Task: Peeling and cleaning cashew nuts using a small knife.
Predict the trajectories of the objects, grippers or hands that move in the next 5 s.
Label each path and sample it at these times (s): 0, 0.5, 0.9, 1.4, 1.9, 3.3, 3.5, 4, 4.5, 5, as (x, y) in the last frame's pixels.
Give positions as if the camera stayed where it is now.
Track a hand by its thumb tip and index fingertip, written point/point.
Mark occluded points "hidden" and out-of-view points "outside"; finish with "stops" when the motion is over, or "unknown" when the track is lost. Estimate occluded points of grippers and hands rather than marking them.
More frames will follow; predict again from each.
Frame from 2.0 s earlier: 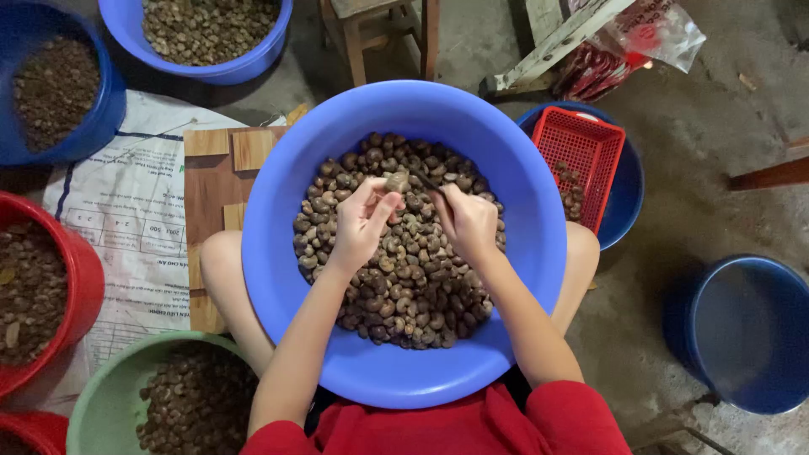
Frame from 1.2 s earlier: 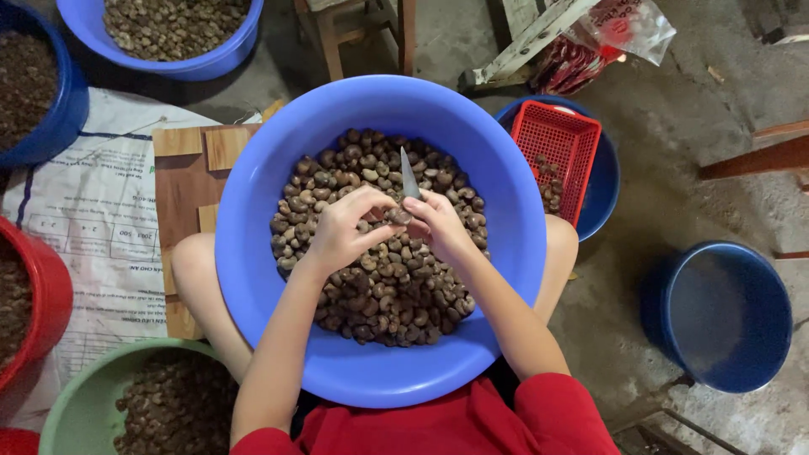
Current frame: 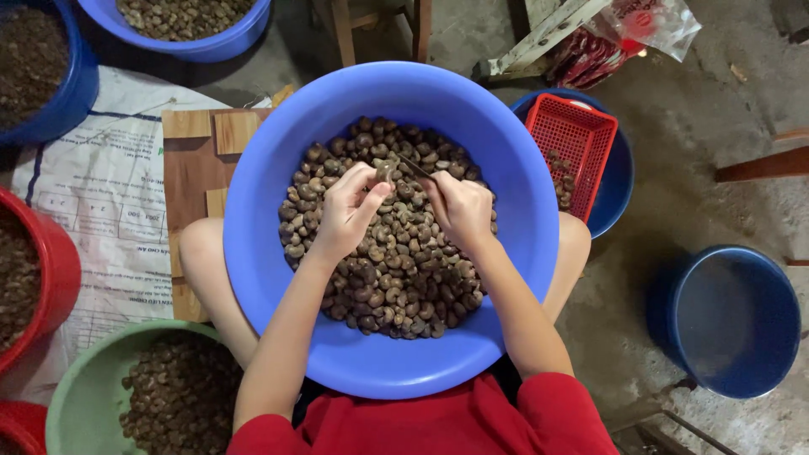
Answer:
small dark knife: (417, 171) (444, 155) (451, 154) (528, 131) (599, 128) (521, 132) (435, 172) (452, 173) (437, 180) (429, 192)
brown cashew nut: hidden hidden hidden hidden hidden (427, 201) (402, 175) (427, 188) (406, 175) (405, 183)
left hand: (384, 181)/(394, 189) (368, 169)/(359, 180) (381, 186)/(380, 171) (434, 212)/(421, 202) (474, 229)/(479, 218) (435, 216)/(441, 196) (406, 185)/(409, 173) (416, 194)/(425, 205) (401, 183)/(417, 196) (401, 192)/(414, 200)
right hand: (427, 182)/(430, 186) (437, 166)/(443, 179) (439, 164)/(444, 170) (494, 130)/(510, 131) (575, 126)/(596, 130) (504, 140)/(513, 141) (416, 187)/(423, 170) (436, 195)/(437, 191) (446, 198)/(444, 186) (435, 202)/(436, 194)

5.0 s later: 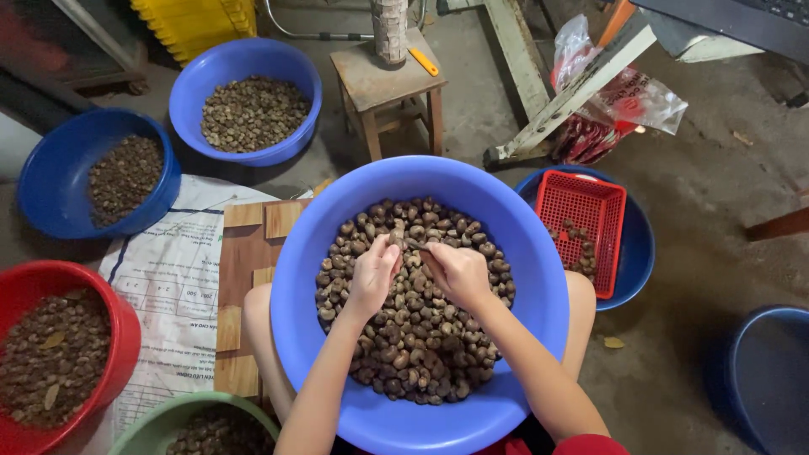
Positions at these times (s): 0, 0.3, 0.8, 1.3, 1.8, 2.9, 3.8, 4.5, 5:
small dark knife: (418, 246) (422, 237) (422, 237) (436, 242) (417, 237) (485, 199) (473, 195) (528, 190) (565, 187)
brown cashew nut: (396, 239) (397, 240) (399, 242) (416, 259) (390, 233) (434, 210) hidden hidden hidden
left hand: (392, 246)/(405, 252) (390, 244)/(406, 253) (389, 249)/(407, 259) (429, 272)/(421, 254) (388, 243)/(383, 229) (419, 218)/(420, 215) (463, 228)/(449, 220) (438, 265)/(431, 262) (444, 273)/(442, 272)
right hand: (423, 255)/(425, 248) (429, 244)/(432, 242) (433, 246)/(436, 246) (416, 256)/(431, 255) (428, 250)/(428, 244) (467, 218)/(468, 224) (466, 218)/(464, 214) (624, 173)/(628, 160) (545, 172)/(550, 174)

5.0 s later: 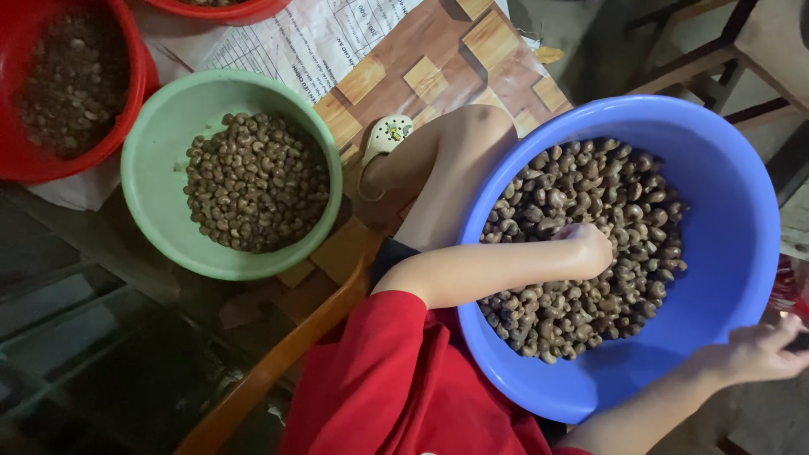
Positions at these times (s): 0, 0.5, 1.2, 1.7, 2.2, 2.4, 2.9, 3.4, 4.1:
small dark knife: (796, 341) (714, 247) (719, 253) (650, 223) (662, 234) (635, 220) (656, 224) (655, 233) (793, 347)
brown cashew nut: hidden hidden hidden (671, 203) (652, 248) (613, 241) (655, 219) (663, 221) hidden
left hand: (578, 257)/(575, 253) (696, 254)/(704, 238) (669, 253)/(666, 266) (662, 205)/(662, 215) (646, 262)/(638, 246) (623, 265)/(634, 247) (651, 230)/(651, 227) (659, 230)/(658, 218) (569, 230)/(589, 226)
right hand: (803, 314)/(800, 317) (714, 257)/(694, 247) (672, 258)/(682, 248) (641, 237)/(643, 232) (656, 248)/(643, 245) (618, 233)/(615, 224) (644, 238)/(638, 230) (651, 250)/(648, 255) (776, 312)/(786, 325)

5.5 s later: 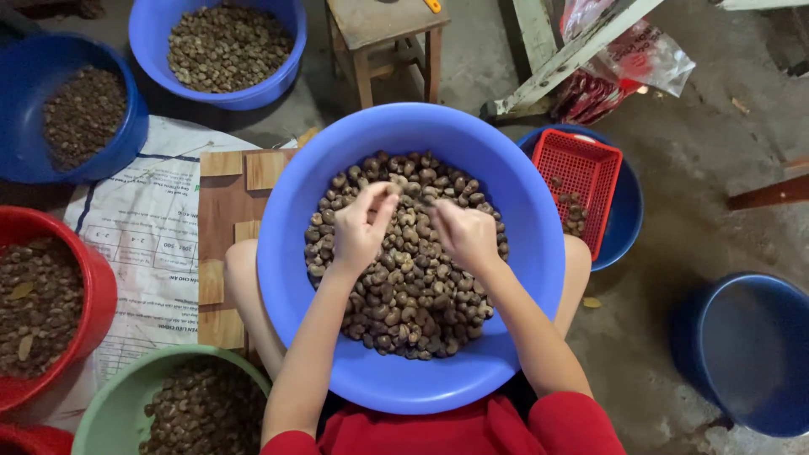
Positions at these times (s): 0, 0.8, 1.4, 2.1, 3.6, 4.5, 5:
small dark knife: (426, 202) (440, 189) (426, 190) (425, 184) (453, 175) (435, 187) (424, 204)
brown cashew nut: (396, 188) (420, 212) (394, 187) (407, 197) hidden hidden hidden
left hand: (394, 194)/(395, 186) (425, 226)/(416, 212) (389, 197)/(399, 200) (404, 208)/(408, 199) (424, 224)/(417, 213) (412, 213)/(419, 203) (402, 210)/(406, 204)
right hand: (434, 208)/(434, 208) (427, 204)/(433, 216) (434, 204)/(437, 200) (432, 195)/(435, 195) (425, 201)/(435, 189) (425, 205)/(427, 201) (427, 206)/(429, 204)

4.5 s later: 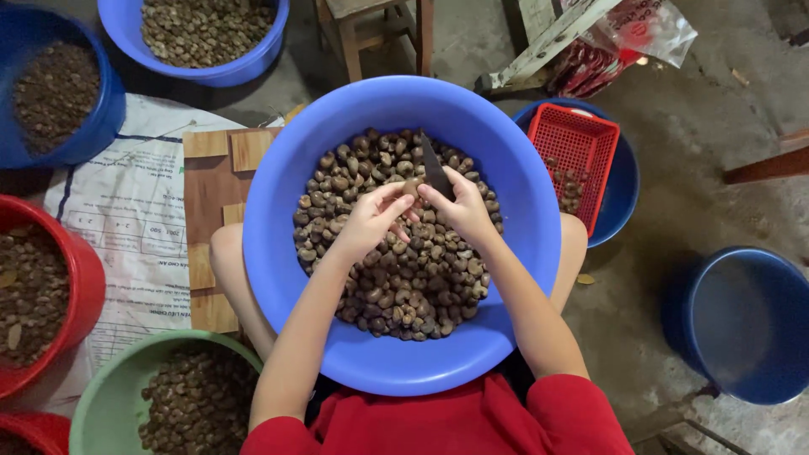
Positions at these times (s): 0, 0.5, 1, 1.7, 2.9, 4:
small dark knife: (434, 169) (422, 187) (417, 188) (417, 190) (426, 174) (419, 188)
brown cashew nut: (411, 188) (399, 181) (393, 183) (393, 178) (388, 178) (395, 185)
left hand: (410, 198)/(417, 187) (399, 195)/(403, 188) (393, 194)/(403, 191) (395, 194)/(390, 178) (388, 188)/(383, 173) (400, 197)/(398, 186)

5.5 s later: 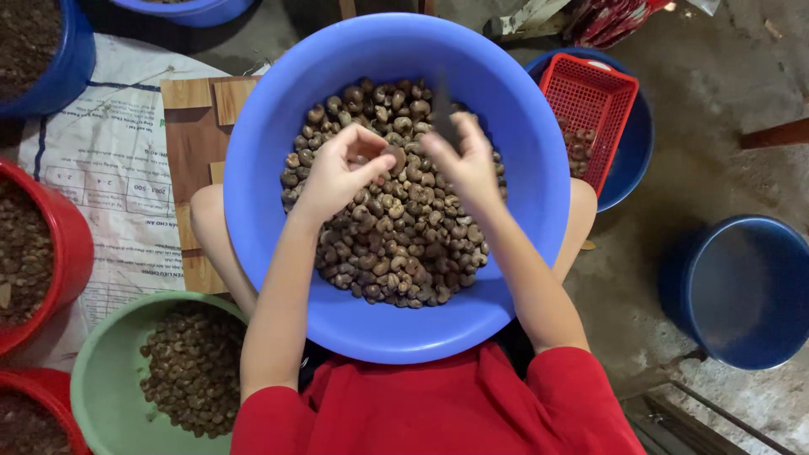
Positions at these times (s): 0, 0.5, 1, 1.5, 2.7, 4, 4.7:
small dark knife: (444, 116) (425, 132) (410, 140) (411, 150) (429, 131) (426, 130) (413, 145)
brown cashew nut: (392, 158) (411, 161) (382, 140) (373, 139) (398, 160) (396, 160) (396, 147)
left hand: (392, 163)/(385, 149) (395, 158)/(413, 190) (371, 149)/(396, 159) (365, 146)/(393, 156) (403, 174)/(402, 149) (405, 171)/(409, 165) (398, 162)/(403, 150)
right hand: (425, 140)/(434, 123) (418, 163)/(419, 140) (420, 156)/(427, 158) (419, 162)/(427, 164) (412, 151)/(413, 154) (408, 154)/(413, 149) (427, 152)/(436, 161)

